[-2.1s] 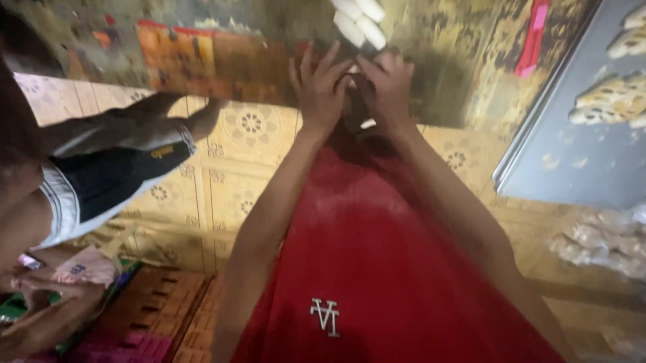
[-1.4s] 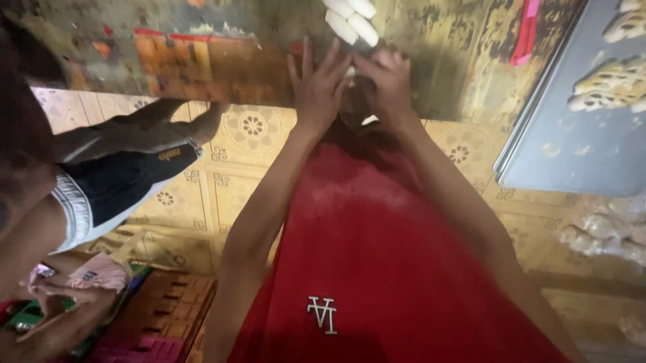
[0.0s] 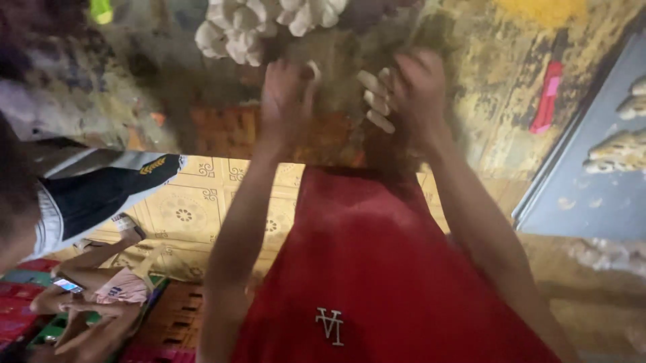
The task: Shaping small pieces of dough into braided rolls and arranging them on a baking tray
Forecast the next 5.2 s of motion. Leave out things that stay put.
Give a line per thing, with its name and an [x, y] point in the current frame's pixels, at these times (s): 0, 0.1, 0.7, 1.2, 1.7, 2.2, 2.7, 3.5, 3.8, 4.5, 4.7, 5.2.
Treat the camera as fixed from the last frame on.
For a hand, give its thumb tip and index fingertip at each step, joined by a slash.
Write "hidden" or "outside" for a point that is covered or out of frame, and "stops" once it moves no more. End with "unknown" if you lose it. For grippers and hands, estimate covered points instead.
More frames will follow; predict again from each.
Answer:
pink utility knife: [547, 95] [547, 95] [547, 95] [547, 95] [547, 95] [547, 95] [547, 95] [547, 95] [547, 95] [428, 140] [413, 126] [401, 139]
small white dough roll: [313, 71] [323, 84] [345, 26] [381, 144] [377, 153] [380, 165] [382, 157] [401, 139] [382, 122] hidden hidden hidden
left hand: [306, 79]/[304, 75] [323, 90]/[319, 82] [344, 34]/[343, 37] [381, 151]/[382, 139] [378, 159]/[378, 144] [374, 166]/[375, 147] [379, 162]/[382, 143] [381, 147]/[387, 133] [395, 148]/[402, 122] [409, 116]/[406, 82] [402, 114]/[406, 86] [402, 121]/[409, 100]
right hand: [394, 65]/[400, 74] [378, 44]/[383, 34] [376, 49]/[383, 55] [394, 164]/[388, 150] [390, 160]/[384, 149] [388, 166]/[381, 157] [395, 161]/[388, 158] [410, 155]/[413, 147] [417, 139]/[419, 127] [439, 151]/[437, 140] [418, 142]/[426, 114] [408, 161]/[411, 127]

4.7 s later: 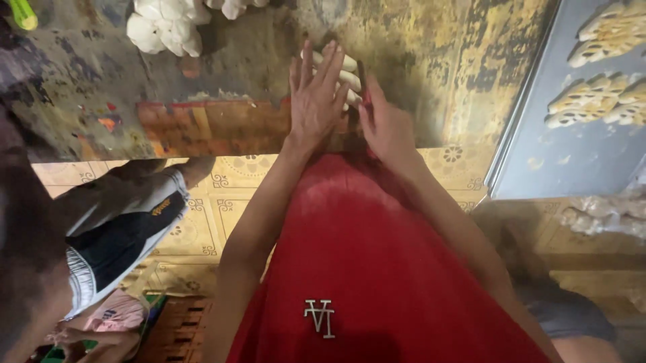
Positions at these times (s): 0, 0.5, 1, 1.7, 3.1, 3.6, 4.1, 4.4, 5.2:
pink utility knife: [366, 99] [357, 113] [352, 98] hidden hidden hidden hidden [422, 87] [422, 87]
cluster of white dough rolls: [343, 77] [343, 77] [343, 77] [343, 77] [343, 77] [343, 77] [339, 85] [337, 77] outside
left hand: [346, 84]/[344, 53] [346, 91]/[348, 67] [340, 87]/[341, 65] [338, 92]/[336, 71] [320, 91]/[316, 67] [320, 94]/[312, 66] [328, 116]/[316, 63] [321, 79]/[325, 53] outside
right hand: [364, 109]/[368, 79] [358, 132]/[356, 95] [354, 121]/[350, 86] [349, 121]/[345, 86] [331, 151]/[330, 105] [332, 125]/[326, 90] [409, 99]/[432, 64] [333, 124]/[360, 59] [491, 82]/[522, 56]

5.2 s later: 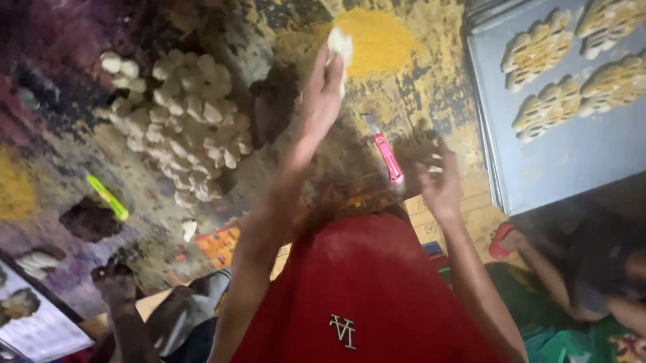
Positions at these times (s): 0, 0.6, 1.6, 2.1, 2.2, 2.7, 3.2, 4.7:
pink utility knife: [386, 154] [386, 154] [386, 154] [393, 141] [406, 127] [428, 113] stops
cluster of white dough rolls: [339, 55] [316, 21] [538, 139] [556, 160] stops
small white dough roll: hidden hidden hidden hidden hidden hidden [273, 156] [341, 179]
left hand: [337, 62]/[329, 42] [324, 48]/[324, 14] [538, 168]/[542, 145] [236, 202]/[229, 199] [201, 203]/[182, 201] [140, 217]/[129, 216] [247, 179]/[251, 172] [333, 203]/[329, 192]
right hand: [417, 163]/[434, 135] [424, 166]/[425, 147] [568, 181]/[581, 172] [389, 169]/[389, 152] [395, 156]/[396, 140] [282, 167]/[277, 157] [261, 144]/[257, 139] [339, 193]/[338, 196]

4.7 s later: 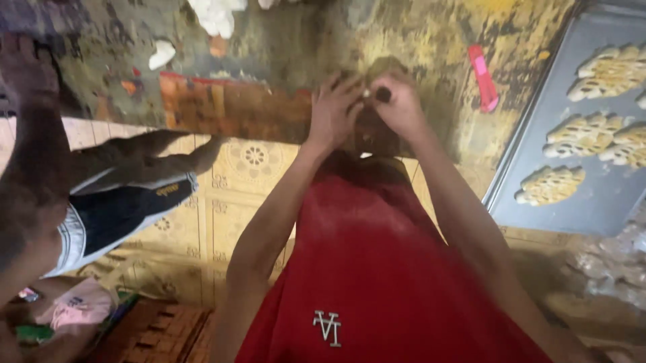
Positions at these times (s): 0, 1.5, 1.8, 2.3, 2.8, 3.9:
small white dough roll: [366, 94] [355, 101] [328, 65] [333, 65] stops
small white dough roll: hidden hidden hidden [268, 50] [303, 84] [352, 111]
left hand: [359, 97]/[364, 82] [312, 91]/[306, 72] [217, 27]/[219, 11] [269, 60]/[264, 48] [304, 84]/[300, 80] [349, 107]/[352, 94]
right hand: [373, 89]/[373, 88] [353, 105]/[356, 99] [329, 61]/[331, 51] outside [321, 32]/[327, 32] [357, 98]/[356, 94]

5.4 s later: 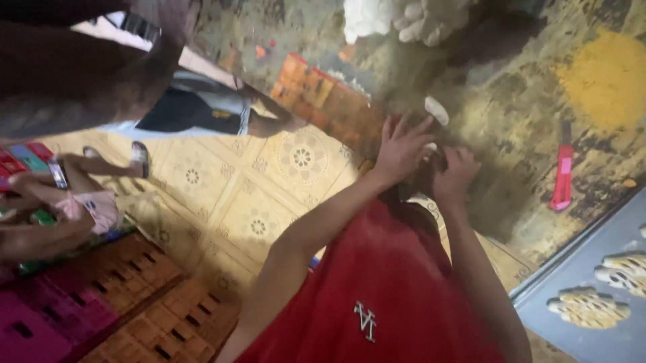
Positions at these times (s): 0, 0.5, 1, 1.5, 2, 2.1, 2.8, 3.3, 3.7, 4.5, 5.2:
small white dough roll: [430, 150] [424, 159] [430, 152] [432, 128] [435, 102] [435, 107] stops
left hand: [428, 150]/[434, 135] [432, 154]/[438, 139] [433, 152]/[442, 140] [433, 153]/[440, 142] [431, 123]/[438, 117] [428, 117]/[435, 108] [406, 25]/[416, 6] [425, 4]/outside [434, 149]/[435, 142] [428, 154]/[435, 133] [432, 150]/[439, 140]
right hand: [431, 150]/[440, 149] [435, 162]/[436, 152] [444, 156]/[444, 146] [439, 163]/[442, 147] [458, 108]/[462, 102] [464, 108]/[468, 100] [438, 85]/[457, 35] [449, 54]/[461, 56] [463, 156]/[466, 147] [444, 145]/[443, 145] [445, 155]/[444, 149]

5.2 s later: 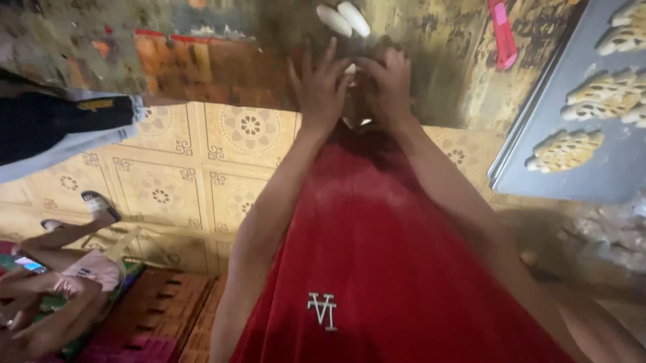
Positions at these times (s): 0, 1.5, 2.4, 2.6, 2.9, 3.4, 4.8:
small white dough roll: [350, 70] [352, 82] [340, 48] stops
small white dough piece: hidden hidden hidden outside outside [332, 52] [318, 72]
left hand: [349, 76]/[352, 59] [349, 90]/[350, 71] outside outside outside [330, 57]/[328, 44] [326, 77]/[322, 66]
right hand: [364, 75]/[359, 69] [355, 91]/[354, 80] outside outside outside [360, 70]/[359, 53] [351, 55]/[365, 28]

